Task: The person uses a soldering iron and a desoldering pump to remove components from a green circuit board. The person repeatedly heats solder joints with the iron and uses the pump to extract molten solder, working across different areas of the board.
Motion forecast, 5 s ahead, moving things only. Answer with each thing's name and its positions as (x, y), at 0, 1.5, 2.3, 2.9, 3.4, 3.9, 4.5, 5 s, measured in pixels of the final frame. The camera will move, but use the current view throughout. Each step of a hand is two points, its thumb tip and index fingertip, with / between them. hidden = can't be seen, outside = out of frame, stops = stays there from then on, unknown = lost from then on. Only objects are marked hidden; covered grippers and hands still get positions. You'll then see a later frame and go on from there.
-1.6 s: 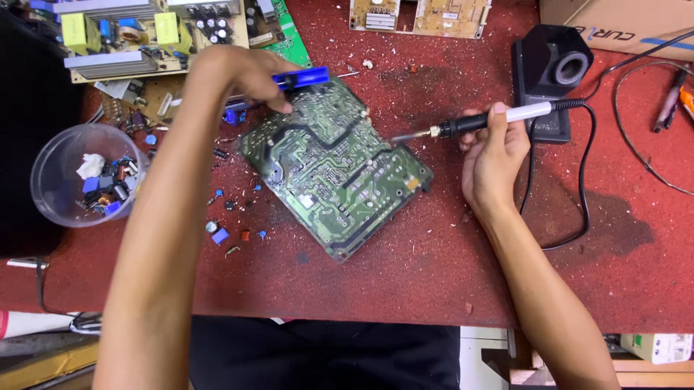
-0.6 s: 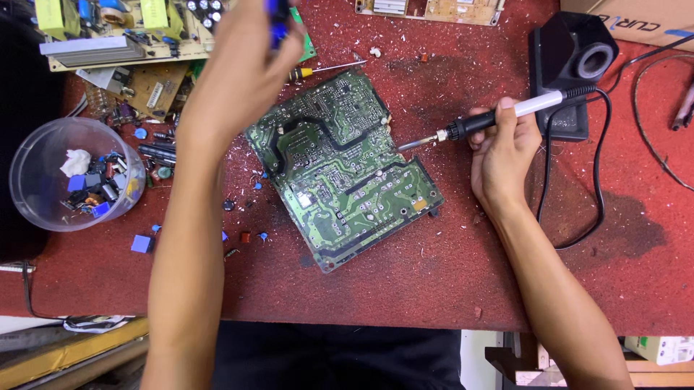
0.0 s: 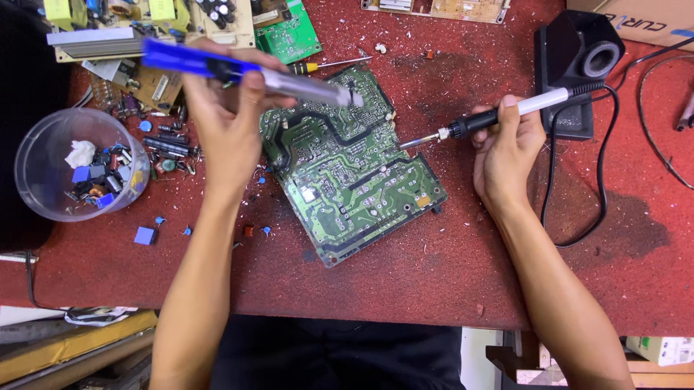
blue and silver desoldering pump: (252, 76) (288, 92) stops
left hand: (254, 69)/(230, 54) (292, 89)/(265, 71) stops
right hand: (510, 99)/(507, 105) (510, 100)/(505, 107) (510, 99)/(507, 106) (506, 98)/(502, 101) (501, 98)/(496, 95) (502, 97)/(495, 100) stops

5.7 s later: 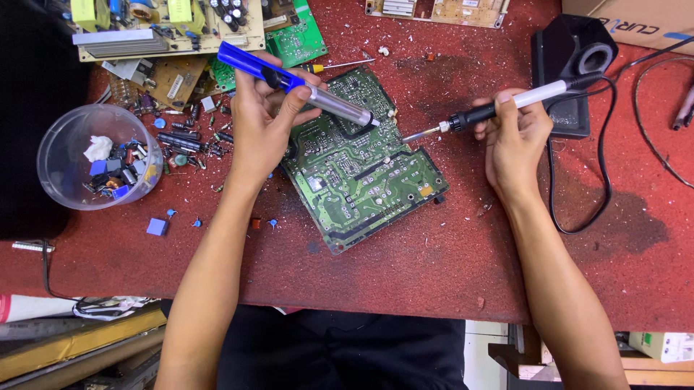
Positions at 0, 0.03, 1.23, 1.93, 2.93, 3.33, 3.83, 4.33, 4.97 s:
right hand: (502, 95)/(500, 98) (501, 95)/(500, 98) (498, 95)/(490, 108) (509, 96)/(504, 100) (514, 100)/(509, 104) (510, 100)/(507, 104) stops

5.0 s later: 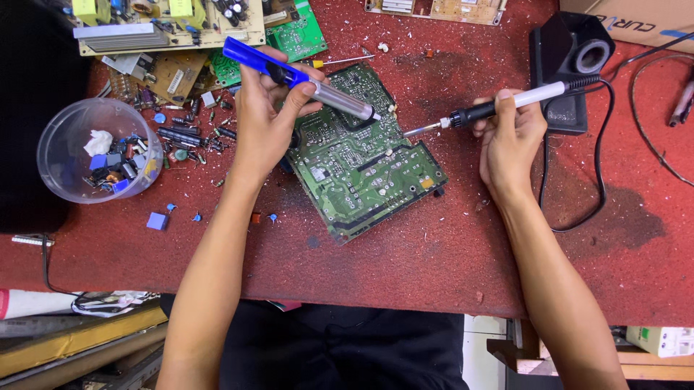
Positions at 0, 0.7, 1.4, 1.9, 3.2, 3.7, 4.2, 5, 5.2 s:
black and white soldering iron: (496, 107) (499, 107) (508, 113) (500, 108) (526, 105) (502, 111) (507, 110) (496, 109) (494, 110)
blue and silver desoldering pump: (303, 81) (300, 80) (302, 80) (302, 80) (339, 111) (305, 90) (305, 89) (300, 85) (299, 85)
left hand: (309, 82)/(284, 63) (308, 81)/(283, 62) (312, 84)/(284, 63) (310, 85)/(285, 58) (352, 125)/(333, 95) (325, 100)/(291, 74) (322, 97)/(293, 72) (317, 93)/(287, 70) (317, 95)/(287, 69)
right hand: (508, 91)/(503, 96) (509, 92)/(506, 98) (506, 102)/(506, 107) (512, 94)/(508, 99) (540, 93)/(535, 97) (514, 98)/(510, 102) (511, 99)/(508, 102) (508, 96)/(504, 100) (506, 96)/(501, 99)

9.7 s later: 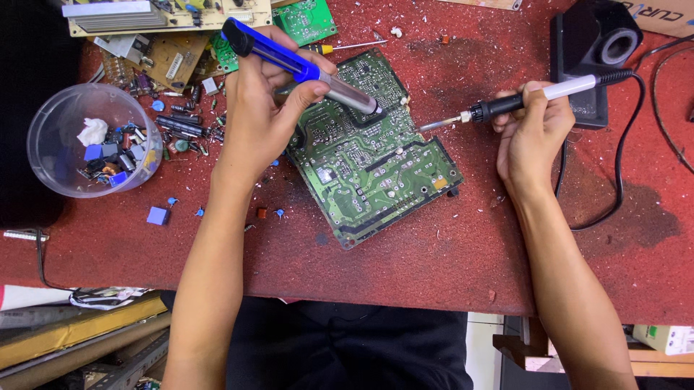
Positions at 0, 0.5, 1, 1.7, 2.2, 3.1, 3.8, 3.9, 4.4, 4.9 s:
black and white soldering iron: (523, 100) (519, 101) (517, 100) (515, 101) (518, 101) (519, 101) (508, 98) (518, 95) (520, 97) (524, 97)
right hand: (533, 84)/(531, 90) (530, 85)/(526, 91) (530, 85)/(526, 91) (527, 87)/(522, 90) (531, 86)/(526, 92) (533, 83)/(529, 90) (519, 80)/(507, 94) (530, 78)/(523, 88) (535, 81)/(530, 86) (536, 81)/(531, 85)

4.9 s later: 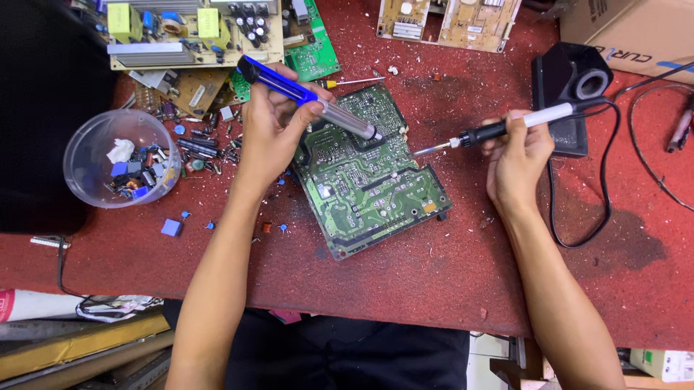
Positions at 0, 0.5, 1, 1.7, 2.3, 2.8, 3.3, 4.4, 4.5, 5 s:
blue and silver desoldering pump: (309, 99) (229, 108) (227, 100) (310, 104) (314, 108) (311, 105) stops
left hand: (320, 103)/(297, 81) (139, 74)/(206, 109) (185, 67)/(176, 76) (314, 101)/(303, 80) (319, 105)/(308, 87) (319, 104)/(309, 85) (319, 105)/(309, 86) (310, 101)/(305, 82) stops

